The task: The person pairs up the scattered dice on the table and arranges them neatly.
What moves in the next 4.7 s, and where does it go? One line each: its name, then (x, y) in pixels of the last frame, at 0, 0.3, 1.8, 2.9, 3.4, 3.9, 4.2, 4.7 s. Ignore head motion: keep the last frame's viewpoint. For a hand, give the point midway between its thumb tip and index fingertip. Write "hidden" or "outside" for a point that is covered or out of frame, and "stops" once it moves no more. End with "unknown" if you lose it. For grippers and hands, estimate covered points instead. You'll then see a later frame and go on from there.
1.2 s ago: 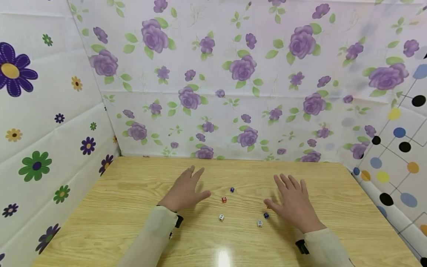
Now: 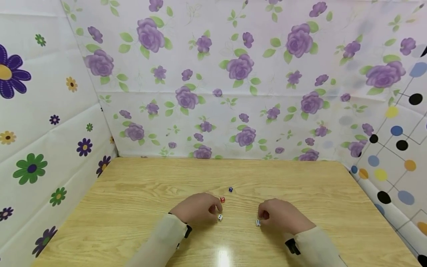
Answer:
white die: (220, 217) (220, 217) (224, 225) (227, 231) (228, 235) (228, 237) stops
white die: (258, 222) (257, 222) (256, 230) (252, 234) (248, 237) (247, 238) (248, 239) (244, 240)
left hand: (217, 212) (219, 217) (221, 224) (221, 229) (223, 233) (223, 233) (224, 236) (224, 236)
right hand: (255, 219) (254, 220) (253, 229) (250, 232) (246, 235) (246, 232) (247, 235) (243, 236)

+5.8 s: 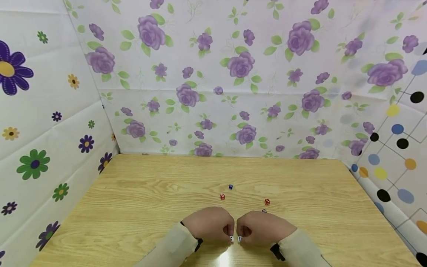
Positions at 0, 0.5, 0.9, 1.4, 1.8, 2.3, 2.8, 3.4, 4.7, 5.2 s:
left hand: (227, 236) (225, 237) (226, 237) (227, 238) (227, 238) (227, 238) (229, 199) (221, 187) (222, 196) (220, 200)
right hand: (240, 235) (240, 237) (238, 238) (238, 240) (238, 240) (239, 237) (251, 196) (263, 191) (263, 200) (259, 199)

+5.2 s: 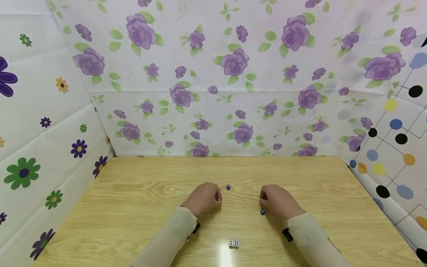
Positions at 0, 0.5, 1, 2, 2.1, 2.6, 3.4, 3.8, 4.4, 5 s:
red die: (220, 199) (224, 207) (224, 210) (226, 212) (227, 213) (228, 214) (230, 215) (231, 217) stops
red die: (259, 200) (254, 201) (253, 204) (247, 210) (246, 212) (245, 213) (242, 217) (239, 217) stops
left hand: (217, 201) (222, 206) (220, 208) (222, 210) (224, 211) (225, 212) (226, 214) stops
right hand: (257, 199) (249, 201) (250, 202) (244, 210) (243, 211) (242, 211) (240, 214) stops

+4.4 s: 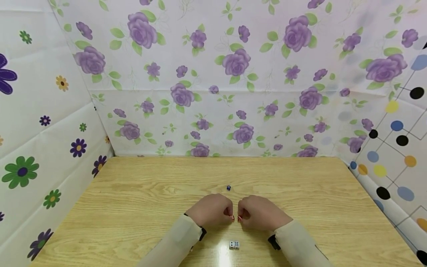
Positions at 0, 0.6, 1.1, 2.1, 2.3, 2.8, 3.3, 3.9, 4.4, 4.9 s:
left hand: (228, 217) (228, 217) (230, 217) (230, 218) (229, 219) (224, 195) (225, 184) (228, 188) (226, 188) (225, 194)
right hand: (239, 216) (239, 217) (237, 218) (238, 219) (239, 218) (261, 200) (264, 212) (261, 210) stops

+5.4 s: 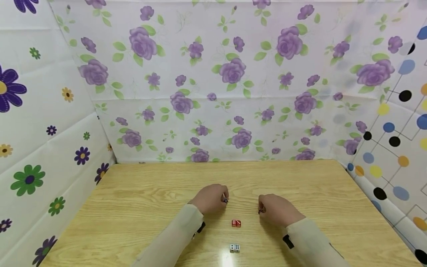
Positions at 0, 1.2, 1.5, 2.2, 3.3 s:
blue die: (226, 200) (230, 206) (234, 207) stops
blue die: (260, 211) (256, 210) (252, 209) (246, 208) (241, 207)
left hand: (224, 199) (226, 205) (229, 206) stops
right hand: (257, 210) (253, 209) (250, 207) (245, 206) (241, 205)

